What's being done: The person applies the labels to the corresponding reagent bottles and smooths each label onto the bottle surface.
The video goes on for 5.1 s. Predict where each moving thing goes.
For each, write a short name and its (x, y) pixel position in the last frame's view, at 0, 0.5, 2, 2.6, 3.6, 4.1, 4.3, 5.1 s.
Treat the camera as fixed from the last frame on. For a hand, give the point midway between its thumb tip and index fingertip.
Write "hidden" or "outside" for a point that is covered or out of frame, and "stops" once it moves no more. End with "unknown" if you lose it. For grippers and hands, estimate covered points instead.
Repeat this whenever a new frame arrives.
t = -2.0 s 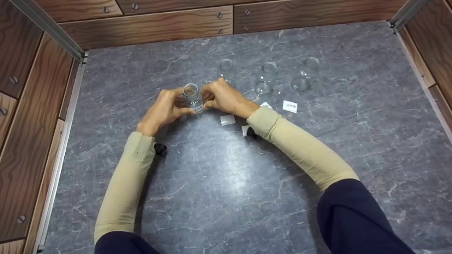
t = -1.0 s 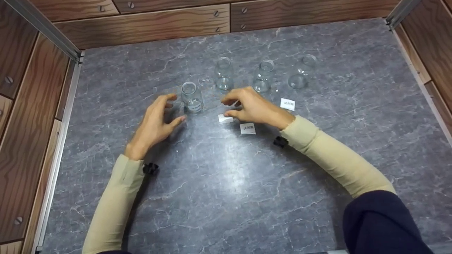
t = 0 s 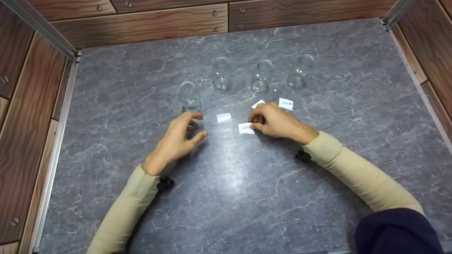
white printed label sticker: (246, 128) (246, 128) (246, 128) (246, 127) (246, 117) (246, 102) (246, 102) (247, 107)
left hand: (212, 129) (226, 130) (246, 132) (244, 129) (245, 119) (243, 109) (245, 109) (251, 113)
right hand: (256, 129) (257, 130) (257, 128) (258, 129) (259, 118) (262, 106) (257, 112) (253, 114)

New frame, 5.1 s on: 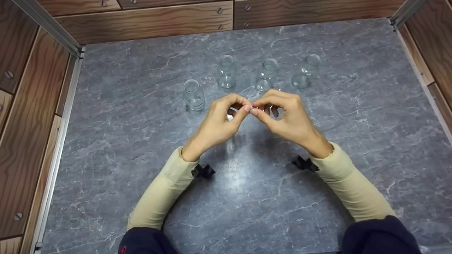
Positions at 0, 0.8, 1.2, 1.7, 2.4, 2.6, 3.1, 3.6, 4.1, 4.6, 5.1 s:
white printed label sticker: (252, 107) (254, 104) (255, 102) (259, 101) (268, 93) (269, 92) (264, 94) (263, 96) (260, 101) (256, 105) (253, 106)
white label backing paper: hidden (248, 102) (248, 102) (248, 103) (244, 97) (245, 108) (248, 127) (245, 125) stops
left hand: (256, 112) (255, 112) (252, 109) (248, 106) (243, 105) (246, 112) (247, 128) (242, 121) (255, 113) (261, 119) (258, 120)
right hand: (257, 114) (263, 113) (267, 111) (271, 107) (283, 99) (285, 98) (281, 101) (280, 103) (276, 106) (270, 111) (265, 114)

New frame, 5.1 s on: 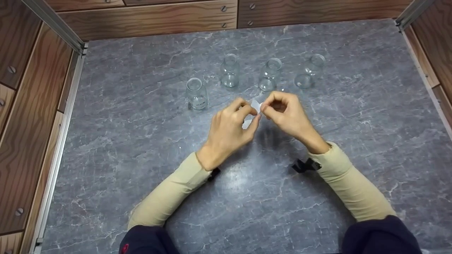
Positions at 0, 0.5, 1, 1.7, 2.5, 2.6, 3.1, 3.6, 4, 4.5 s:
white printed label sticker: (256, 106) (258, 107) (258, 101) (258, 99) (244, 87) (242, 85) (236, 82) (234, 80) stops
left hand: (261, 120) (258, 117) (255, 110) (256, 109) (245, 95) (243, 94) (238, 90) (235, 87) (235, 85) (231, 85)
right hand: (268, 114) (268, 110) (271, 104) (270, 101) (257, 91) (254, 89) (248, 85) (245, 84) (245, 83) (245, 79)

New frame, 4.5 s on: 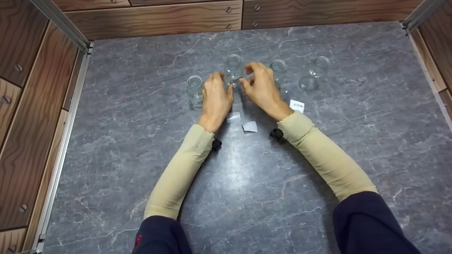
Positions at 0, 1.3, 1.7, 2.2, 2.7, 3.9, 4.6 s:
left hand: (235, 86) (237, 80) (235, 81) (233, 81) (231, 80) (246, 98) (268, 112)
right hand: (249, 80) (250, 78) (251, 80) (251, 80) (251, 78) (271, 104) (278, 109)

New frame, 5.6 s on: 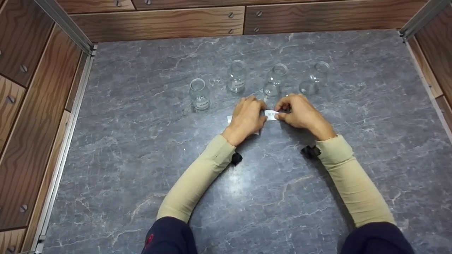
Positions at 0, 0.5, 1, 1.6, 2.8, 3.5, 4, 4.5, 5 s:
white printed label sticker: (271, 115) (272, 114) (274, 112) (273, 110) (275, 110) (273, 111) (273, 104) stops
left hand: (272, 118) (271, 117) (271, 113) (271, 111) (272, 111) (271, 112) (271, 108) (274, 109) (277, 111)
right hand: (282, 118) (282, 115) (286, 113) (285, 112) (287, 113) (285, 113) (285, 110) (279, 112) (278, 113)

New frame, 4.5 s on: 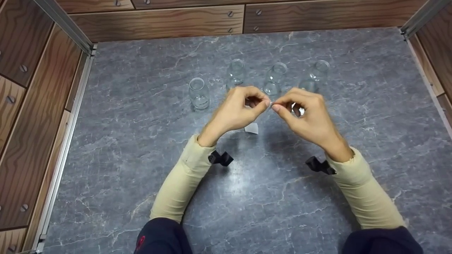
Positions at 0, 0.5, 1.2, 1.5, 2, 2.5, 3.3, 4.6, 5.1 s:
white printed label sticker: (271, 104) (272, 105) (274, 102) (276, 101) (277, 99) (279, 98) (283, 96) stops
white label backing paper: hidden hidden (271, 100) (271, 100) (270, 99) (270, 98) (268, 96) (276, 121) (272, 120)
left hand: (274, 108) (276, 110) (276, 109) (274, 106) (271, 103) (269, 102) (265, 98) (276, 122) (267, 123)
right hand: (279, 111) (278, 112) (282, 111) (285, 109) (288, 107) (289, 106) (296, 103) (301, 101) (300, 102)

